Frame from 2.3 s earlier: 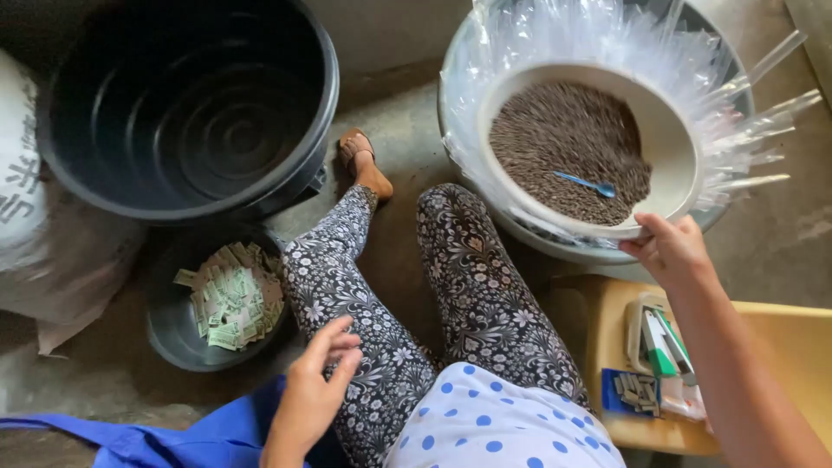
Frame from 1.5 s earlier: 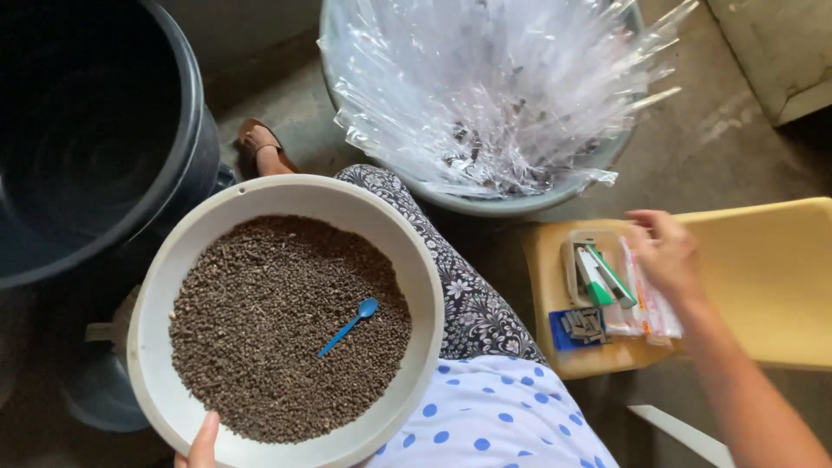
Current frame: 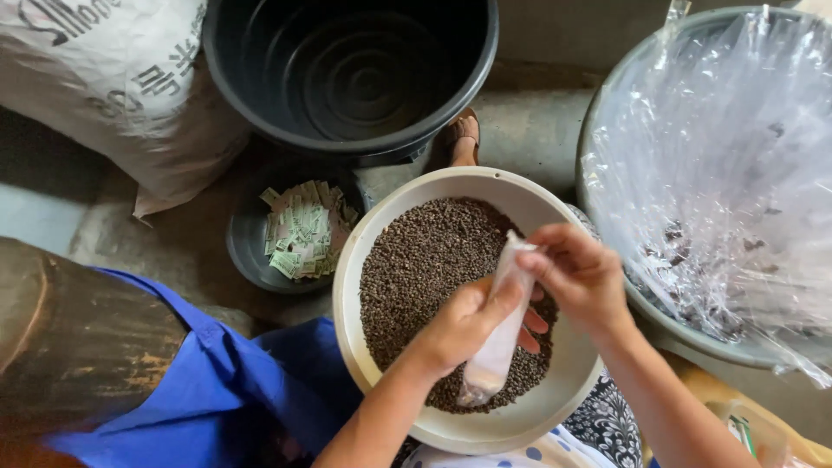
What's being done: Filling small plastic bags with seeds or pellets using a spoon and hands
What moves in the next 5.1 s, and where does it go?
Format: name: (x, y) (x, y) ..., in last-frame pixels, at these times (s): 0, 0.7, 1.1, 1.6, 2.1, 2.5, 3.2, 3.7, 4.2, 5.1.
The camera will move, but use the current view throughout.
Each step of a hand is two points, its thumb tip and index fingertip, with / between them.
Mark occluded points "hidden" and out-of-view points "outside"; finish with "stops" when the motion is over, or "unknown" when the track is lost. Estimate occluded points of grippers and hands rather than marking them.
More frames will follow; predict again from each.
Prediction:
stack of narrow plastic bags: (501, 319) (480, 306) (455, 285) (422, 239) (403, 246) stops
narrow clear plastic bag: hidden hidden (554, 200) (519, 245) (515, 248) (508, 259) (611, 217) (530, 299) (441, 330) (456, 320)
left hand: (517, 286)/(538, 297) (510, 297)/(533, 295) (469, 295)/(490, 290) (444, 253)/(419, 219) (474, 293)/(470, 267) (477, 291)/(488, 282) (415, 376)/(417, 299) (537, 307)/(534, 279) (463, 270)/(454, 264) (478, 299)/(470, 292)
right hand: (518, 262)/(528, 240) (529, 264)/(527, 252) (642, 165)/(674, 143) (612, 230)/(606, 217) (597, 227)/(591, 223) (567, 229)/(556, 225) (714, 198)/(730, 201) (546, 286)/(559, 275) (481, 336)/(471, 339) (495, 284)/(487, 289)

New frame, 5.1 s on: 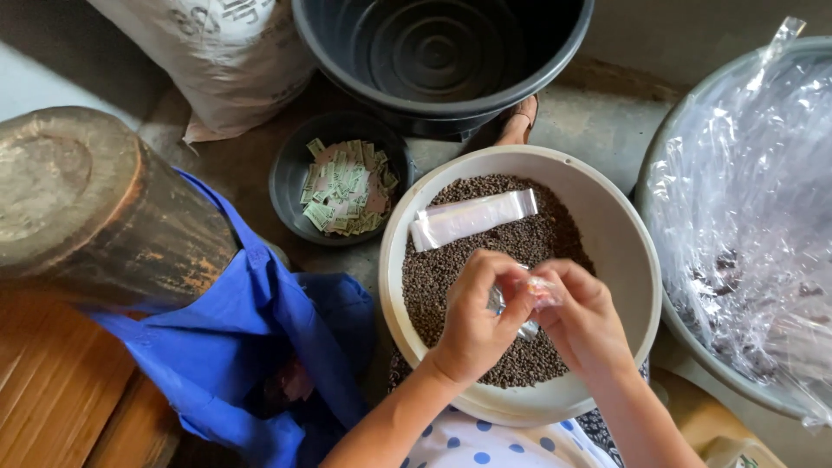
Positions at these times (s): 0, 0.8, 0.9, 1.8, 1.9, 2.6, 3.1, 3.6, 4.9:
narrow clear plastic bag: (523, 296) (495, 294) (489, 294) (472, 305) (472, 305) (472, 305) (472, 305) (514, 279) (630, 192)
left hand: (536, 282)/(529, 274) (501, 328)/(492, 326) (485, 337)/(478, 339) (293, 357)/(289, 348) (295, 352)/(290, 342) (295, 345)/(308, 337) (360, 312)/(355, 296) (489, 258)/(511, 257) (605, 290)/(545, 241)
right hand: (547, 273)/(535, 277) (517, 333)/(505, 315) (510, 342)/(498, 324) (505, 238)/(503, 233) (515, 237)/(512, 233) (362, 337)/(331, 311) (576, 287)/(568, 274) (545, 316)/(536, 293) (574, 268)/(561, 273)

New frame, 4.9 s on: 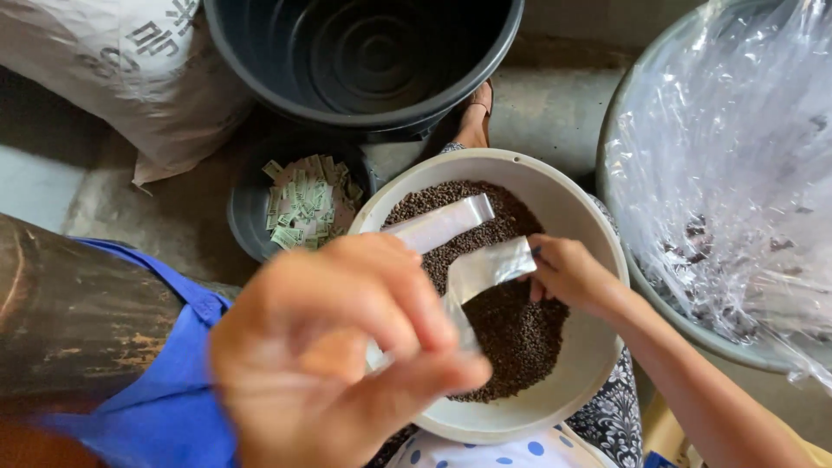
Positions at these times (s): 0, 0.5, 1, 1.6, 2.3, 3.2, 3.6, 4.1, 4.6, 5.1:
small blue plastic spoon: hidden (544, 277) hidden hidden (547, 265) (654, 242) (464, 245) (424, 250) (436, 240) (470, 248)
stack of narrow plastic bags: (435, 227) (435, 227) (435, 227) (435, 227) (435, 227) (418, 243) (452, 243) (460, 247) (455, 223) (446, 239)
narrow clear plastic bag: (468, 283) (513, 305) (499, 285) (520, 248) (481, 281) hidden hidden hidden hidden hidden
left hand: (478, 379)/(393, 344) (540, 325)/(516, 290) (559, 330)/(521, 220) (487, 286)/(509, 271) (493, 312)/(485, 274) (432, 238)/(438, 220) (458, 246)/(446, 208) (464, 248)/(453, 222) (450, 233)/(450, 220) (457, 268)/(447, 220)
right hand: (537, 264)/(526, 271) (547, 262)/(542, 277) (505, 286)/(502, 282) (513, 238)/(505, 242) (508, 267)/(503, 241) (655, 234)/(662, 213) (476, 263)/(489, 191) (462, 259)/(455, 235) (479, 235)/(472, 242) (481, 279)/(482, 230)

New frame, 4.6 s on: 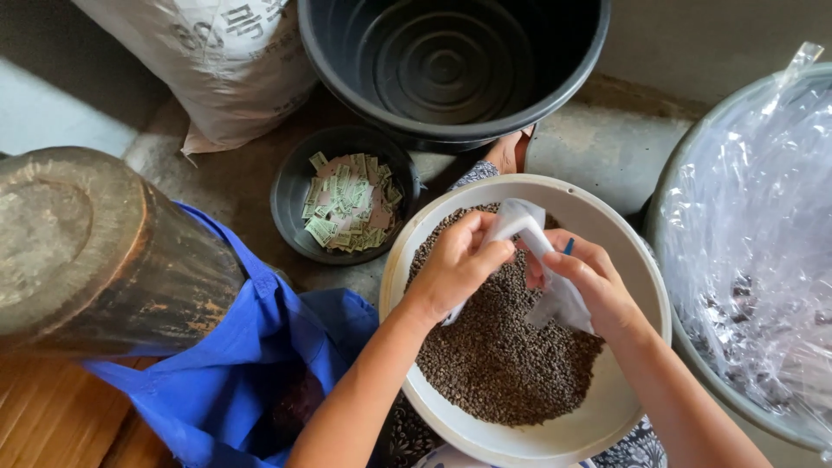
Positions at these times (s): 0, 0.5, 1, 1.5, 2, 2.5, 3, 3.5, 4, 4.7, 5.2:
small blue plastic spoon: (567, 250) (580, 263) (584, 270) (594, 262) (624, 242) (618, 247) (668, 243) (616, 244) (573, 244) hidden hidden
stack of narrow plastic bags: (517, 237) (507, 251) (495, 238) (514, 237) (546, 238) (535, 262) (551, 249) (532, 247) (515, 263) (520, 265) (479, 253)
left hand: (518, 245)/(515, 233) (531, 281)/(517, 232) (469, 223)/(472, 202) (511, 250)/(494, 211) (514, 231)/(512, 226) (557, 340)/(511, 188) (516, 279)/(521, 244) (522, 222)/(530, 222) (496, 224)/(527, 227) (534, 250)/(531, 230) (502, 251)/(461, 239)
right hand: (543, 253)/(529, 259) (532, 297)/(539, 249) (577, 251)/(552, 246) (572, 250)/(567, 234) (596, 216)/(598, 216) (572, 242)/(573, 229) (631, 227)/(625, 214) (567, 219)/(581, 249) (544, 209)/(553, 217) (525, 316)/(519, 286) (541, 283)/(525, 215)

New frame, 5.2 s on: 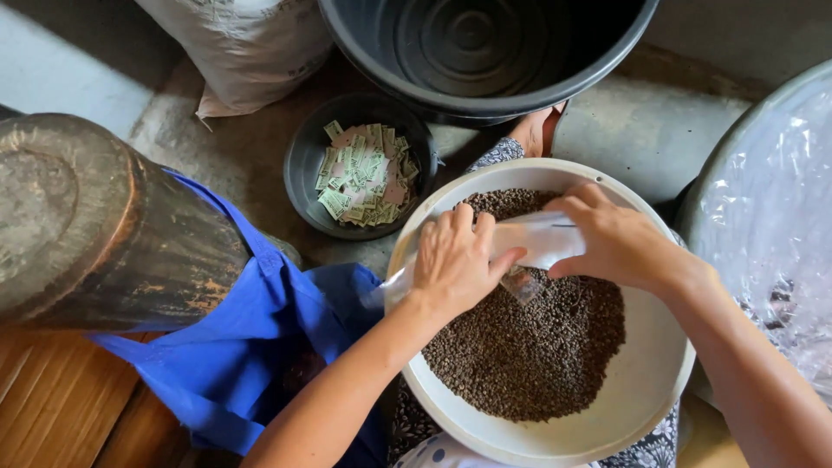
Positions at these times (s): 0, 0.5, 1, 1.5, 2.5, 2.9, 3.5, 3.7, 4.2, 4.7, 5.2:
small blue plastic spoon: hidden (693, 271) (599, 290) (588, 309) (738, 310) (694, 294) (647, 278) (636, 274) (629, 304) (742, 308) (689, 319)
stack of narrow plastic bags: (501, 247) (540, 240) (557, 266) stops
narrow clear plastic bag: (523, 282) (523, 282) (547, 277) (579, 270) (578, 336) (583, 316) (598, 298) (592, 262) (561, 293) (634, 257) hidden
left hand: (523, 243)/(480, 229) (539, 254)/(512, 207) (579, 254)/(585, 251) (602, 267)/(612, 258) (631, 349)/(614, 325) (688, 390)/(661, 265) (576, 297)/(604, 281) (586, 280)/(608, 278) (585, 337)/(580, 296) (525, 259)/(534, 248) (553, 289)/(551, 291)
right hand: (562, 277)/(549, 206) (713, 242)/(668, 264) (591, 306)/(591, 295) (604, 303)/(602, 255) (741, 312)/(713, 317) (588, 342)/(585, 317) (635, 286)/(626, 244) (609, 264)/(627, 265) (589, 300)/(592, 270) (729, 304)/(723, 298) (712, 294)/(687, 291)

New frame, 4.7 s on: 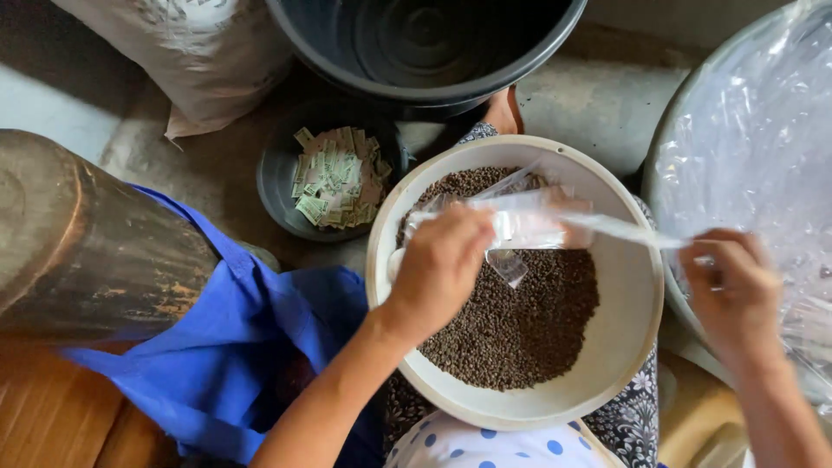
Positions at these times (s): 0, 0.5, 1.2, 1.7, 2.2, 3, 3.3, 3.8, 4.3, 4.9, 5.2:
small blue plastic spoon: (706, 263) (656, 278) hidden hidden (602, 283) (736, 244) (669, 255) (592, 269) (564, 289) (714, 281) hidden
stack of narrow plastic bags: (491, 226) (491, 226) (491, 226) (491, 226) (491, 226) (491, 226) (491, 226) (491, 226) (491, 226) (498, 230) (522, 216)
narrow clear plastic bag: (506, 265) (521, 259) (579, 270) (563, 297) (565, 310) (599, 244) (564, 288) (550, 268) (510, 218) (747, 255) hidden
left hand: (491, 234)/(497, 221) (524, 262)/(521, 264) (579, 288)/(591, 269) (568, 364)/(520, 329) (584, 333)/(560, 286) (543, 261)/(550, 256) (536, 262)/(555, 245) (559, 282)/(566, 256) (492, 198)/(497, 198) (509, 263)/(522, 229) (520, 227)/(532, 211)
right hand: (694, 261)/(687, 256) (675, 252)/(653, 252) (554, 287)/(538, 272) (552, 277)/(546, 274) (602, 277)/(599, 288) (687, 237)/(683, 227) (586, 314)/(583, 315) (561, 276)/(564, 271) (543, 285)/(541, 290) (707, 290)/(717, 275) (679, 259)/(684, 253)

